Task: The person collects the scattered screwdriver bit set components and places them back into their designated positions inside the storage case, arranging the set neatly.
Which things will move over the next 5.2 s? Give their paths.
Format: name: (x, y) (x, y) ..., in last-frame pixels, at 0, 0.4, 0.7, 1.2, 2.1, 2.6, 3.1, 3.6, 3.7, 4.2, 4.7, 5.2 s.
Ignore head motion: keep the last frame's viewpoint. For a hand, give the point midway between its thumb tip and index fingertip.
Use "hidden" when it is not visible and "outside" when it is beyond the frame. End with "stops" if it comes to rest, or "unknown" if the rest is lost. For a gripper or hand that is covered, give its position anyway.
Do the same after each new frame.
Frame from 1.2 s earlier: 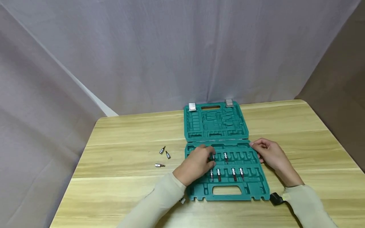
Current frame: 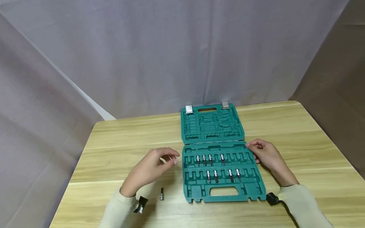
chrome socket bit: (162, 194) (162, 194) (162, 194) (161, 198) (170, 187) (178, 178) (191, 171) (206, 163) (208, 163) (214, 157) (217, 157) (217, 160)
left hand: (186, 159) (168, 179) (166, 190) (171, 198) (180, 187) (186, 179) (199, 171) (211, 162) (213, 161) (220, 155) (221, 154) (224, 156)

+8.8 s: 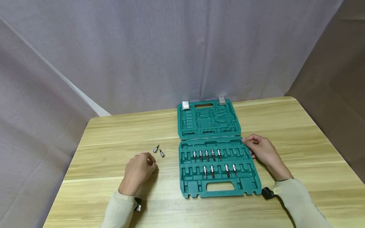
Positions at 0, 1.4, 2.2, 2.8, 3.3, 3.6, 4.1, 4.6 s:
chrome socket bit: hidden (194, 165) (216, 169) (220, 169) stops
left hand: (161, 165) (201, 165) (221, 166) (226, 164) stops

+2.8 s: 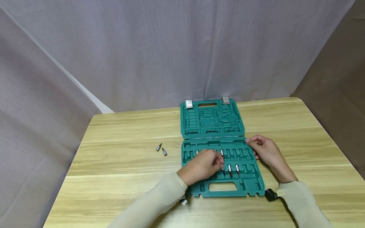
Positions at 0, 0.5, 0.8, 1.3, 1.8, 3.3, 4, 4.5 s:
left hand: (229, 165) (230, 165) (230, 165) (229, 166) (229, 167) (208, 149) (169, 146) (164, 150)

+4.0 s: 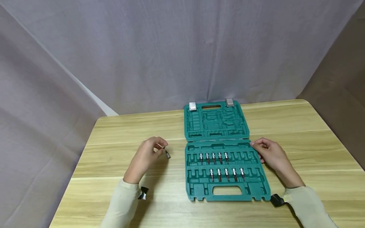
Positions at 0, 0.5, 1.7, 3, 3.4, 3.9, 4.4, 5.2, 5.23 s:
chrome socket bit: (162, 150) (162, 150) (163, 146) (207, 147) (221, 147) (228, 152) (234, 157) stops
left hand: (172, 148) (168, 152) (168, 146) (214, 143) (227, 144) (235, 150) (240, 153) stops

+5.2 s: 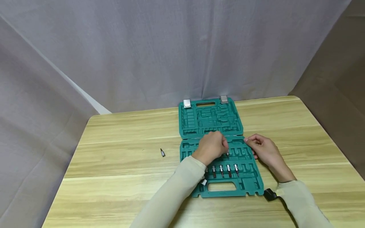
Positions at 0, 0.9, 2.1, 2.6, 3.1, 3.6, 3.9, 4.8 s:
chrome socket bit: (163, 153) (163, 153) (163, 153) (163, 153) (163, 153) (162, 156) (162, 158) (165, 161)
left hand: (233, 150) (232, 150) (178, 146) (168, 154) (169, 155) (168, 155) (167, 158) (172, 160)

